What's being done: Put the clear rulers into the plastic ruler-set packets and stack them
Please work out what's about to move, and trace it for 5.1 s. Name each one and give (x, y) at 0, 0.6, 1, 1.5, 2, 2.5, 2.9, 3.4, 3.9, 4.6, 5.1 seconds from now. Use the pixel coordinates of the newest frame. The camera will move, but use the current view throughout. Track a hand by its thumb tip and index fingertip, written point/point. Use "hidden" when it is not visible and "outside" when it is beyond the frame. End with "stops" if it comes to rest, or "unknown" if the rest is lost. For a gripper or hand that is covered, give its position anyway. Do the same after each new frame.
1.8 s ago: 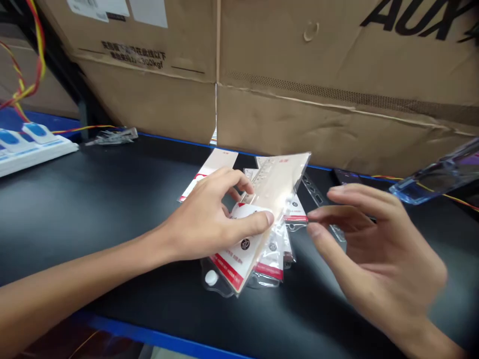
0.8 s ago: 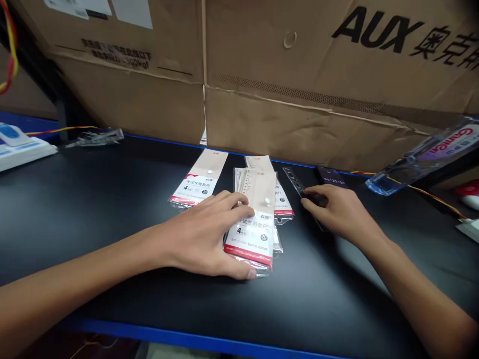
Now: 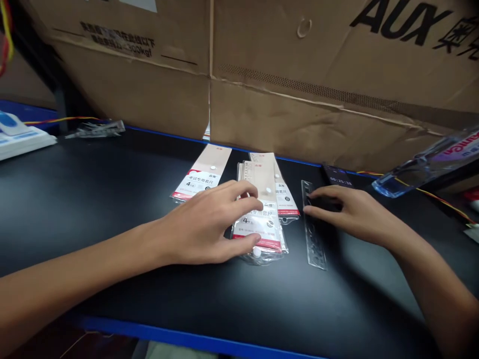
red-trimmed ruler-set packet: (203, 174) (203, 178) (208, 174) (223, 147) (263, 190) (273, 195) (269, 203) (258, 178) (256, 179) (252, 179) (263, 190)
red-trimmed packet with white stud on tab: (258, 209) (257, 234) stops
clear stencil ruler: (313, 224) (328, 279) (330, 269) (301, 274) (352, 291) (352, 287) (359, 285) (297, 283) (311, 187) (305, 191) (289, 198)
left hand: (256, 236)/(262, 214) (208, 173)/(202, 165) (215, 186)/(207, 177) (211, 173)/(219, 167) (254, 228)/(262, 233) (262, 236)/(257, 181) (261, 227)/(254, 185) (248, 203)/(236, 177) (247, 199)/(235, 180) (247, 199)/(235, 181) (252, 219)/(245, 191)
right hand: (303, 207)/(306, 198) (309, 227)/(309, 210) (318, 213)/(312, 182) (303, 203)/(293, 202) (288, 220)/(268, 217) (285, 219)/(280, 224) (291, 219)/(289, 226) (317, 186)/(308, 187) (357, 163)/(360, 168) (348, 168)/(352, 169) (324, 182)/(336, 178)

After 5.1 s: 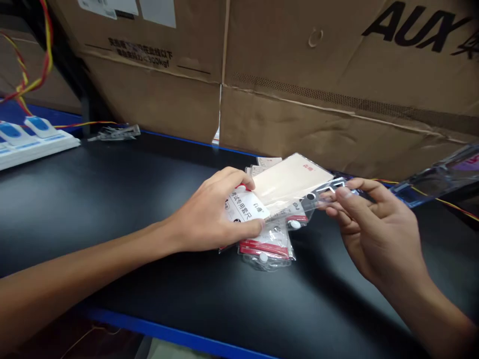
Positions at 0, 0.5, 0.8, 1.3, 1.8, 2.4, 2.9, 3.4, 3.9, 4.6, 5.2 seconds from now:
red-trimmed ruler-set packet: (274, 194) (275, 193) (274, 187) (275, 188) (276, 193) (276, 202) (282, 214) (282, 237) (283, 212) (270, 199) (277, 198)
red-trimmed packet with white stud on tab: (266, 239) (266, 239) (266, 239) (266, 239) (266, 239) (266, 239) (266, 239) (266, 239) (266, 239) (251, 208) (259, 207)
red-trimmed ruler-set packet: (295, 213) (295, 213) (295, 213) (295, 213) (295, 213) (295, 213) (295, 213) (295, 213) (295, 213) (287, 187) (292, 184)
clear stencil ruler: (299, 203) (294, 202) (289, 194) (291, 194) (285, 193) (284, 197) (286, 197) (282, 203) (270, 191) (260, 181) (266, 180)
left hand: (261, 223)/(255, 195) (259, 221)/(253, 191) (256, 214)/(254, 183) (253, 217)/(253, 188) (256, 225)/(257, 194) (263, 194)/(262, 210) (273, 234)/(265, 198) (271, 233)/(262, 217) (254, 214)/(249, 202) (263, 245)/(257, 196) (261, 242)/(260, 193)
right hand: (337, 189)/(349, 186) (320, 196)/(331, 183) (312, 199)/(324, 189) (321, 196)/(344, 185) (317, 196)/(338, 186) (349, 187)/(344, 178) (300, 221)/(296, 218) (295, 218)/(285, 202) (295, 212)/(298, 196) (296, 220)/(289, 223) (301, 233)/(301, 235)

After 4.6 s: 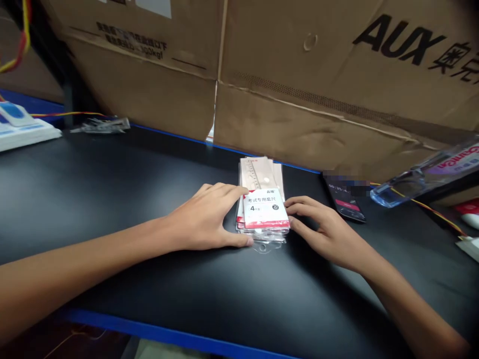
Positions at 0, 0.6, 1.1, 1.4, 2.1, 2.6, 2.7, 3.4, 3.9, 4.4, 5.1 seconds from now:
red-trimmed ruler-set packet: (279, 184) (283, 182) (282, 192) (282, 193) (281, 201) stops
left hand: (255, 242)/(251, 194) (253, 239)/(253, 191) (252, 233)/(253, 193) (249, 232)/(255, 197) (248, 231)/(256, 204) (246, 232)/(253, 206) (246, 233)/(253, 207) (245, 234)/(251, 210) (230, 188)/(223, 158) (225, 198)/(218, 169) (181, 300)/(193, 232)
right hand: (287, 218)/(280, 220) (291, 230)/(291, 232) (288, 229)/(278, 212) (286, 232)/(277, 214) (281, 233)/(279, 215) (282, 234)/(278, 218) (282, 233)/(279, 217) (283, 235)/(276, 227) (295, 204)/(299, 184) (291, 212)/(298, 188) (313, 274)/(311, 228)

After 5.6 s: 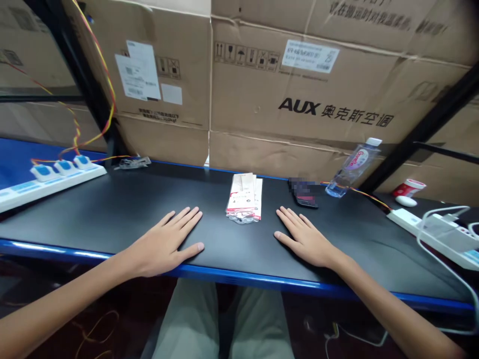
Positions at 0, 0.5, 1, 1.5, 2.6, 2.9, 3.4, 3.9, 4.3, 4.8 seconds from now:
red-trimmed ruler-set packet: (242, 194) (242, 194) (240, 192) (237, 189) (231, 184) (217, 182) (209, 188) (211, 178) stops
clear stencil ruler: hidden hidden hidden (225, 173) (248, 188) (266, 184) (265, 190) (251, 175) stops
left hand: (200, 246)/(200, 214) (204, 217)/(202, 196) (233, 195)/(230, 195) (232, 184)/(233, 184) (233, 188)/(231, 184) (217, 182)/(215, 177) (212, 191)/(213, 185) (230, 201)/(230, 201) (233, 198)/(229, 190) (229, 188)/(226, 176)
right hand: (276, 234)/(276, 211) (275, 234)/(275, 212) (247, 193)/(249, 190) (252, 187)/(254, 182) (251, 193)/(256, 183) (267, 180)/(272, 175) (263, 191)/(263, 188) (251, 199)/(255, 201) (250, 192)/(255, 190) (253, 186)/(253, 175)

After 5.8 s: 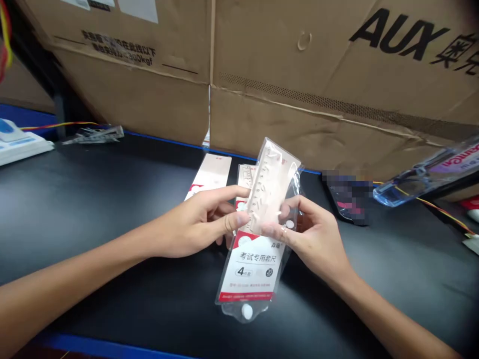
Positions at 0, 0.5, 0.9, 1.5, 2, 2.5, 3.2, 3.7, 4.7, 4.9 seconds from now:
red-trimmed packet with white stud on tab: (260, 227) (243, 191) (209, 188) (213, 178) (213, 178) (213, 178) (213, 178) hidden hidden hidden
red-trimmed ruler-set packet: hidden (255, 207) (255, 207) (255, 207) (266, 214) (264, 207) (256, 212) (208, 187) stops
brown-trimmed ruler-set packet: hidden hidden hidden hidden hidden hidden hidden (257, 207) (265, 198) (249, 220)
clear stencil ruler: (262, 194) (299, 189) (310, 202) (304, 205) (299, 188) (299, 188) (299, 188) hidden hidden hidden
clear stencil ruler: hidden hidden (248, 187) (248, 187) (253, 190) (245, 173) (280, 197) (287, 198) (302, 199) (302, 199)
clear stencil ruler: hidden hidden hidden hidden hidden hidden hidden (247, 188) (254, 173) (231, 180)
left hand: (253, 217)/(259, 200) (242, 204)/(243, 176) (205, 178)/(200, 157) (243, 241)/(249, 216) (248, 227)/(247, 209) (255, 216)/(268, 209) (247, 216)/(244, 222) (203, 181)/(194, 175) (244, 207)/(235, 211) (246, 197)/(245, 204)
right hand: (262, 231)/(285, 224) (294, 193)/(303, 198) (307, 198)/(308, 195) (296, 197)/(298, 182) (285, 208)/(282, 189) (299, 205)/(293, 196) (277, 212)/(291, 212) unknown

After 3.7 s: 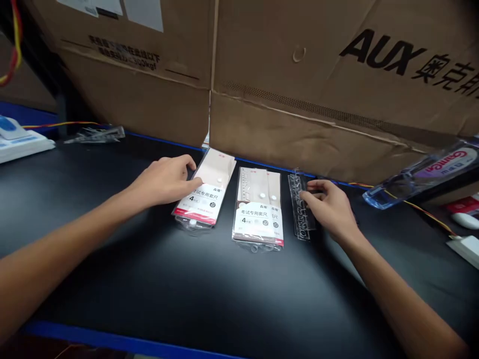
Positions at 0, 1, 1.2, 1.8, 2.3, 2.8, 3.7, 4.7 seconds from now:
brown-trimmed ruler-set packet: (254, 207) (261, 198) (246, 218) (245, 256) (237, 261) (246, 261) (254, 222) (236, 201)
clear stencil ruler: (281, 197) (295, 198) stops
clear stencil ruler: (245, 188) (251, 175) (229, 180) (247, 210) (248, 212) (252, 214) (240, 185) (284, 189)
left hand: (202, 181)/(193, 175) (241, 206)/(232, 210) (243, 196)/(242, 203) (251, 238)/(267, 224) (250, 244)/(266, 233) (252, 241)/(259, 238) (246, 212)/(255, 205) (240, 197)/(241, 195)

